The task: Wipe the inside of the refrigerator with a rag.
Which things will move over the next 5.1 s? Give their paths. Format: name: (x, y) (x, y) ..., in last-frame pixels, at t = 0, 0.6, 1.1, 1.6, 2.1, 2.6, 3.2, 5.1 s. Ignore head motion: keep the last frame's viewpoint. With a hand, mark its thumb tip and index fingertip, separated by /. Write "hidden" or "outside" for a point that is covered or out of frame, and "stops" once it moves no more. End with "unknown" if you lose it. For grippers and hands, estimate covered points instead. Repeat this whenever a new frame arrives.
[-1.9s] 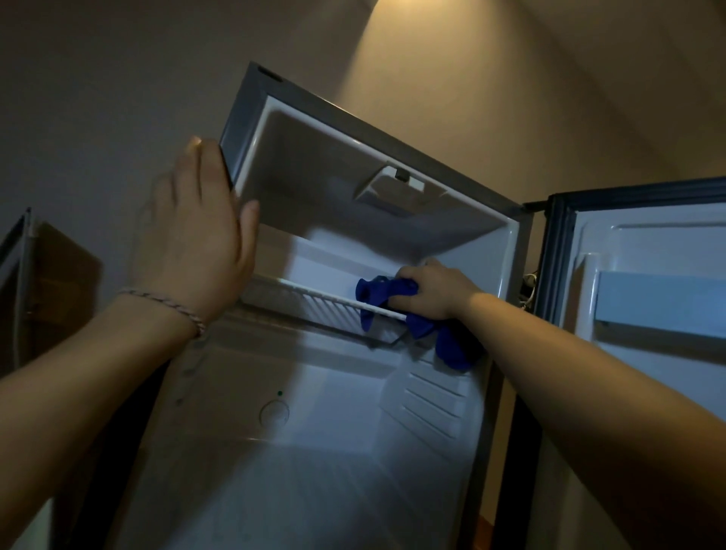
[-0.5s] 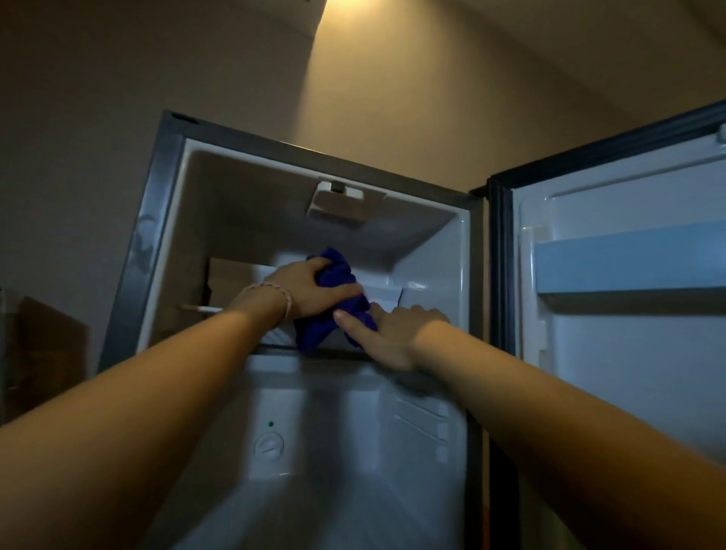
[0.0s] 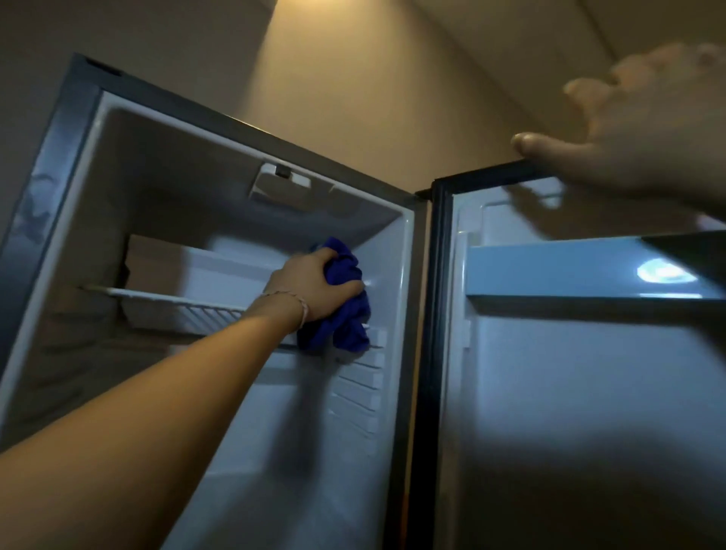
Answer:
blue rag: (338, 301) (374, 287) (363, 289) (370, 298) (384, 286) (365, 290) (402, 301) hidden
refrigerator door: (590, 369) (604, 346) (588, 339) (565, 341) (555, 341) (562, 342) (561, 347) hidden
left hand: (362, 280)/(342, 257) (390, 245)/(375, 230) (366, 242)/(356, 245) (372, 244)/(367, 252) (399, 228)/(395, 229) (371, 240)/(363, 252) (413, 263)/(406, 275) unknown
right hand: (510, 156)/(575, 138) (427, 215)/(498, 188) (428, 223)/(490, 196) (427, 224)/(485, 188) (428, 227)/(487, 188) (430, 222)/(484, 178) (429, 223)/(484, 180) unknown

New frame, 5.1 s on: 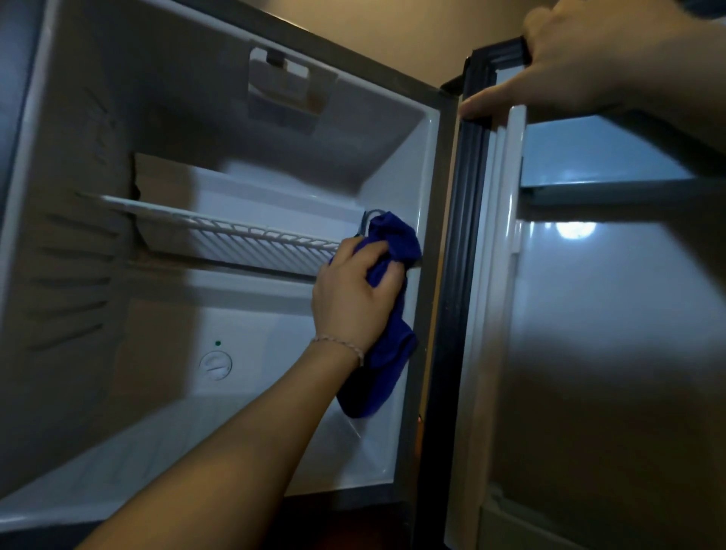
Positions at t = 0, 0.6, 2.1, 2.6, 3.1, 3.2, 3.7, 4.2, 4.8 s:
blue rag: hidden hidden hidden hidden hidden hidden (380, 346) (356, 355) (381, 369)
refrigerator door: hidden hidden hidden hidden hidden hidden (622, 283) (632, 277) (638, 294)

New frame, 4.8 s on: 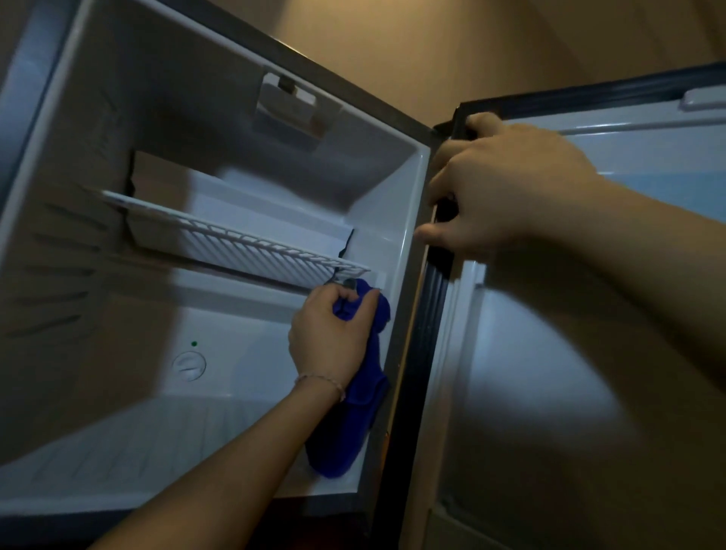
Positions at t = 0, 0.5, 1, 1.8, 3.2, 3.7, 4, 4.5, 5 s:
blue rag: (355, 380) (355, 392) (336, 380) (354, 372) (352, 433) (354, 436) (356, 437) (358, 439) (372, 434)
refrigerator door: (584, 329) (581, 343) (551, 347) (548, 358) (535, 378) (546, 392) (553, 401) (565, 416) (711, 394)
left hand: (374, 291)/(359, 308) (368, 305)/(354, 323) (346, 293)/(334, 314) (371, 287)/(358, 303) (342, 357)/(333, 384) unknown
right hand: (407, 230)/(429, 209) (407, 254)/(448, 285) (403, 284)/(446, 312) (401, 276)/(442, 311) (392, 273)/(435, 310) unknown

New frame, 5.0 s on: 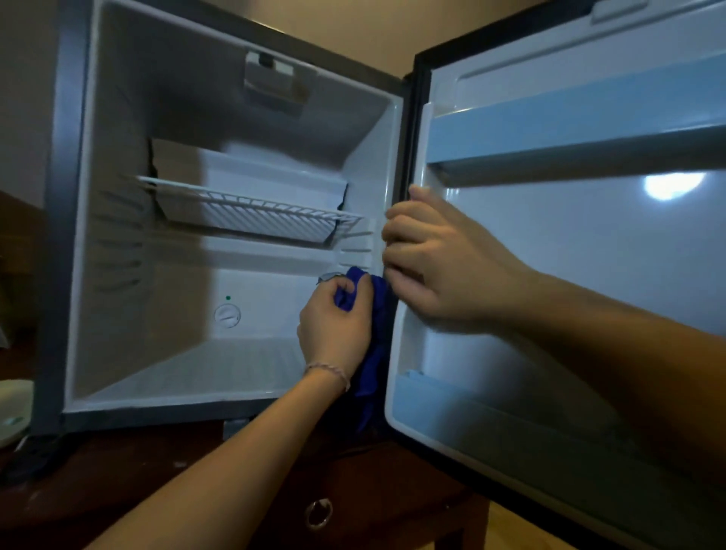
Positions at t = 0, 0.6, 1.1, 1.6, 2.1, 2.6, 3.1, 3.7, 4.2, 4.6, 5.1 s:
blue rag: (369, 340) (391, 339) (506, 322) (622, 363) (654, 300) (599, 327) (606, 336) (626, 335) (562, 306) (671, 305) (553, 289)
refrigerator door: (579, 266) (666, 237) (612, 243) (612, 243) (601, 246) (624, 247) (625, 252) (628, 254) (617, 255) (610, 255) (603, 258)
left hand: (361, 274)/(354, 301) (398, 247)/(386, 274) (547, 290)/(507, 298) (644, 277)/(641, 308) (579, 393)/(553, 395) (592, 387)/(540, 404) (597, 406)/(537, 394) (577, 388)/(532, 401) (576, 386)/(532, 403) (559, 404)/(529, 409) (532, 427)/(535, 400)
right hand: (391, 262)/(402, 265) (412, 347)/(429, 254) (525, 434)/(549, 365) (543, 430)/(612, 298) (618, 330)/(698, 202) (579, 408)/(613, 259) (578, 421)/(619, 267) (621, 387)/(623, 309) (545, 334)/(569, 267) (650, 324)/(673, 257) (535, 307)/(556, 241)

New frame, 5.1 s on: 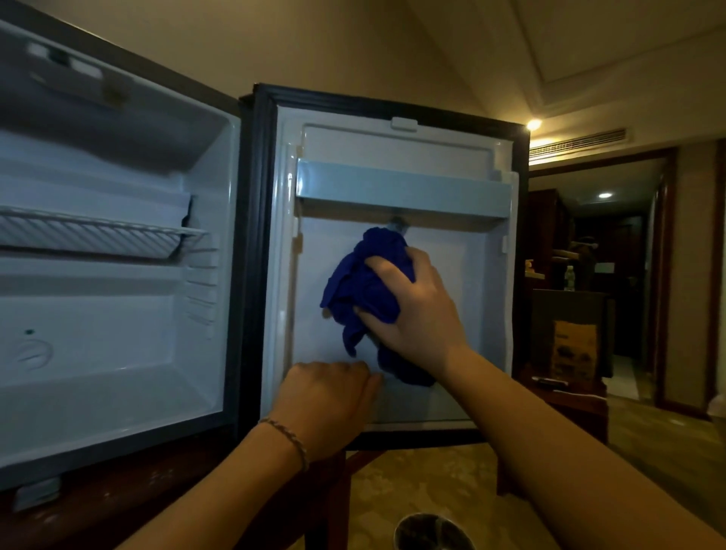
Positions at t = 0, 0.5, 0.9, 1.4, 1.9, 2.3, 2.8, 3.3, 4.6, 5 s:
blue rag: (369, 295) (400, 306) (381, 306) (365, 304) (363, 284) (401, 300) (339, 289) (424, 294) (346, 285) (353, 323)
left hand: (362, 412)/(362, 389) (369, 379)/(349, 387) (318, 332)/(303, 337) (306, 338)/(277, 280) (303, 339)/(278, 269) (307, 337)/(278, 275) (308, 341)/(282, 275) stops
right hand: (358, 311)/(368, 256) (388, 316)/(401, 258) (361, 320)/(381, 279) (353, 313)/(369, 277) (356, 279)/(361, 247) (392, 282)/(413, 258) (325, 278)/(334, 247) (416, 269)/(435, 247) (339, 255)/(353, 234) (353, 337)/(349, 307)

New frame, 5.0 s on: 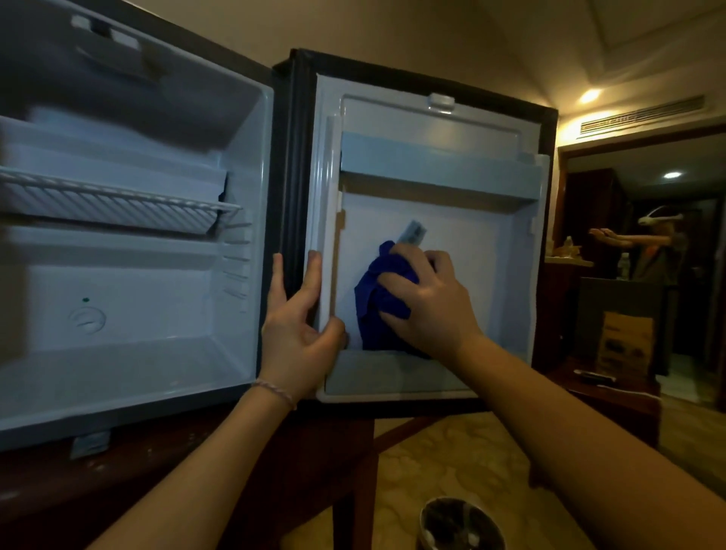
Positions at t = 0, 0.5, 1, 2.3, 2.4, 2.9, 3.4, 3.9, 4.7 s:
blue rag: (386, 301) (462, 317) (375, 318) (408, 401) (394, 394) (433, 398) (485, 394) (423, 398) (440, 392)
right hand: (385, 315)/(381, 284) (464, 312)/(469, 279) (374, 313)/(382, 288) (345, 386)/(368, 328) (337, 378)/(347, 332) (381, 383)/(388, 346) (442, 376)/(442, 338) (376, 373)/(378, 347) (397, 374)/(398, 341)

